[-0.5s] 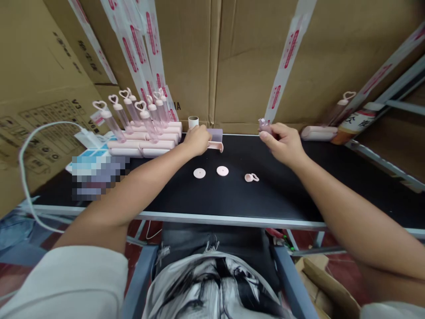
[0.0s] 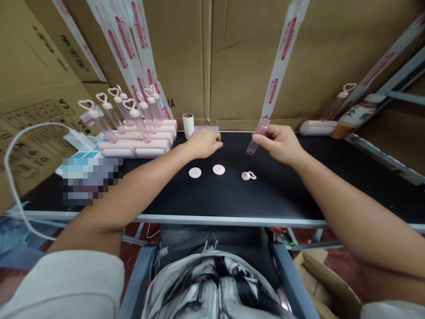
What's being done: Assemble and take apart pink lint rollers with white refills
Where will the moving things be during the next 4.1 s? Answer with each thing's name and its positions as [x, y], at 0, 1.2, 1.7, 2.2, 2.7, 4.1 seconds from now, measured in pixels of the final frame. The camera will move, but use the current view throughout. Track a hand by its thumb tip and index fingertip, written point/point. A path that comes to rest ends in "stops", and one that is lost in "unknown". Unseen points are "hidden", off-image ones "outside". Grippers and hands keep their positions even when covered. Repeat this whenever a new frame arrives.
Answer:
clear purple roller handle: [258, 136] [220, 149] [214, 137] [213, 132] stops
round pink end cap: [195, 173] [199, 162] [202, 152] [199, 147] stops
round pink end cap: [218, 169] [219, 162] [214, 152] [214, 147] [213, 145] [215, 144]
left hand: [221, 147]/[217, 145] [202, 164]/[206, 159] [203, 155]/[199, 156] [198, 141]/[196, 137] [198, 146]/[196, 135] [201, 147]/[198, 143]
right hand: [250, 137]/[256, 141] [215, 152]/[222, 155] [210, 142]/[215, 142] [209, 137]/[216, 140] [209, 136]/[214, 137] [213, 137]/[218, 138]

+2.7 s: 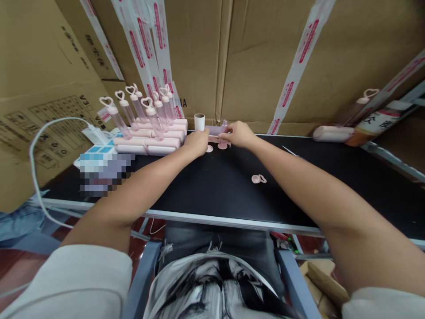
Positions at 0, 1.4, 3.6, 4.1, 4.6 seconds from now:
pink roller frame: [335, 129] [335, 129] [335, 129] [313, 129] [240, 117]
translucent purple roller cover: [332, 136] [332, 136] [332, 136] [318, 134] [258, 128]
clear purple roller handle: [351, 114] [351, 114] hidden hidden [297, 103]
pink heart handle cap: [369, 95] [369, 95] [369, 95] [348, 94] [318, 93]
left hand: [208, 147]/[206, 135] [211, 147]/[207, 143] [202, 124]/[205, 125] [205, 125]/[207, 126] [262, 147]/[249, 127]

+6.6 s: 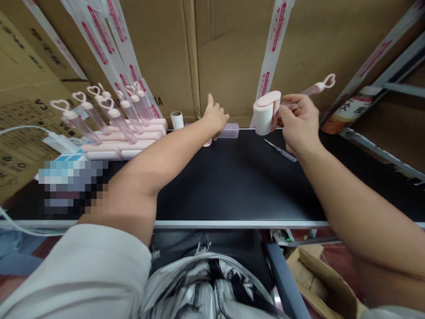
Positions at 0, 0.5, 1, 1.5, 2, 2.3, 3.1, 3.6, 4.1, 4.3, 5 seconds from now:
pink roller frame: [273, 106] [268, 111] [204, 132] [191, 149] [185, 152] [189, 164] [218, 152] [212, 174] [216, 168] [215, 166] [206, 168]
clear purple roller handle: [302, 96] [296, 98] [226, 130] [214, 150] [209, 156] [208, 177] [230, 175] [223, 199] [225, 190] [223, 187] [218, 187]
pink heart handle cap: [326, 83] [319, 86] [245, 126] [226, 157] [250, 154] [245, 157] stops
white refill roll: [263, 118] [259, 122] [197, 136] [184, 149] [178, 151] [186, 156] [212, 144] [218, 159] [218, 147] [213, 146] [209, 144]
left hand: [225, 140]/[230, 122] [224, 132]/[234, 112] [212, 131]/[203, 115] [201, 143]/[191, 129] [194, 145]/[185, 131] [205, 159]/[204, 142] [225, 161]/[219, 141] [226, 176]/[220, 165] [226, 163]/[223, 147] [219, 155]/[214, 143] [206, 151]/[192, 135]
right hand: [277, 105]/[282, 100] [273, 109]/[276, 104] [254, 128]/[256, 108] [225, 159]/[223, 153] [247, 157]/[255, 155] [238, 150]/[239, 144] [219, 162]/[223, 139] [224, 174]/[233, 152] [230, 160]/[237, 148] [223, 158]/[229, 151] [223, 150]/[218, 138]

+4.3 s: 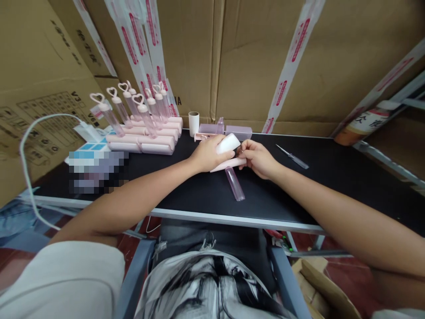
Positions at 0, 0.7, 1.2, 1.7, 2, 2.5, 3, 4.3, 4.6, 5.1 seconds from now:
pink roller frame: [229, 164] [220, 166] [220, 166] [220, 166] [220, 166] [220, 166] [220, 166] [220, 167] [229, 152] [226, 160]
clear purple roller handle: [235, 184] [230, 184] [230, 184] [230, 184] [230, 184] [230, 184] [230, 184] [236, 182] [242, 164] [245, 164]
white refill roll: [227, 145] [224, 143] [225, 140] [224, 140] [225, 140] [224, 148] [215, 152] stops
round pink end cap: hidden [207, 139] [207, 136] [207, 133] [207, 135] [207, 146] hidden [191, 158] stops
round pink end cap: hidden [241, 146] [244, 145] [242, 145] [243, 145] [241, 149] [249, 152] [247, 162] stops
left hand: [233, 154]/[228, 143] [222, 149]/[208, 134] [225, 140]/[206, 130] [224, 134]/[204, 130] [226, 135]/[205, 130] [224, 146]/[211, 141] [217, 151]/[205, 150] [207, 149]/[201, 151] [230, 141]/[225, 153] [233, 159]/[242, 161]
right hand: [237, 158]/[243, 152] [239, 150]/[233, 139] [242, 146]/[236, 138] [238, 145]/[235, 139] [239, 145]/[236, 139] [236, 150]/[239, 144] [248, 153]/[249, 154] [230, 179]/[243, 184] [241, 170]/[245, 170] [238, 169]/[235, 164]

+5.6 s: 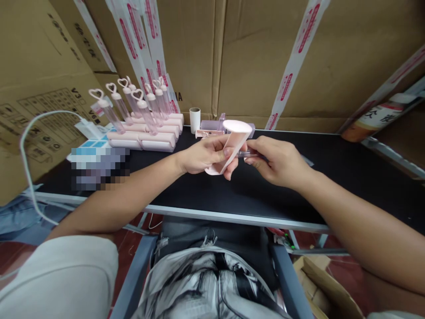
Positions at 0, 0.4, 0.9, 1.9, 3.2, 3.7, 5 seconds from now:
pink roller frame: [231, 149] [211, 117] [261, 129] [246, 134] stops
clear purple roller handle: [248, 154] [306, 103] [305, 107] [258, 144] [261, 141] stops
white refill roll: [217, 148] [217, 148] [217, 148] [216, 148] [237, 140] [237, 140] [221, 142]
round pink end cap: [193, 155] [193, 155] [193, 155] [193, 155] [193, 155] [214, 159] [273, 142]
left hand: [243, 155]/[245, 153] [222, 114]/[223, 120] [247, 126]/[250, 126] [225, 152]/[225, 140] [233, 135]/[217, 137] [214, 160]/[216, 154] [222, 141]/[215, 138]
right hand: [245, 159]/[241, 155] [294, 115]/[300, 113] [294, 109]/[289, 114] [255, 150]/[257, 152] [259, 146]/[260, 137] [275, 126]/[278, 131] [269, 143]/[274, 144]

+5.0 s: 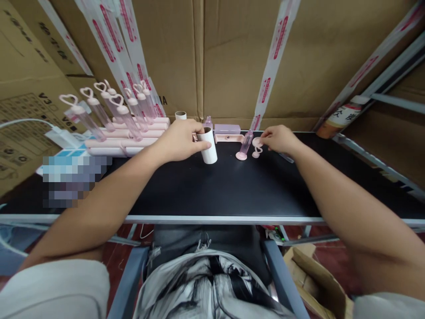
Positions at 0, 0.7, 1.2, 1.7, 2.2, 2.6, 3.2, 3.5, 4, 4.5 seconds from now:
clear purple roller handle: [246, 143] [246, 143] [246, 143] [246, 143] [247, 142] [247, 141] [232, 137] [229, 134] [230, 131] [225, 130]
pink heart handle cap: [256, 152] [251, 146] [251, 146] [251, 146] [251, 146] [251, 146] [242, 145] [238, 143] stops
white refill roll: [208, 146] [205, 147] [210, 139] [267, 88] [251, 122] stops
round pink end cap: [257, 143] [249, 150] [249, 150] [249, 150] [249, 150] [249, 149] [240, 149] [236, 146] stops
round pink end cap: [241, 156] [241, 156] [241, 156] [241, 156] [244, 157] [243, 156] [231, 150] [228, 147] [228, 145] [221, 146]
pink lint roller with cover: [139, 143] [139, 143] [139, 143] [139, 143] [139, 143] [139, 143] [139, 143] [139, 143] [139, 143] [159, 145]
left hand: [209, 145]/[202, 142] [206, 147]/[199, 145] [210, 139]/[205, 127] [262, 95]/[260, 56] [239, 159]/[236, 160] [242, 158]/[239, 161] [227, 151]/[224, 155] [224, 148]/[221, 152] [225, 146]/[222, 150] [177, 109]/[174, 105]
right hand: [254, 144]/[259, 145] [254, 144]/[260, 146] [259, 132]/[263, 128] [256, 105]/[264, 99] [248, 129]/[252, 127] [253, 145]/[252, 138] [238, 149]/[234, 141] [234, 145]/[235, 140] [250, 129]/[259, 110] [264, 117]/[281, 95]

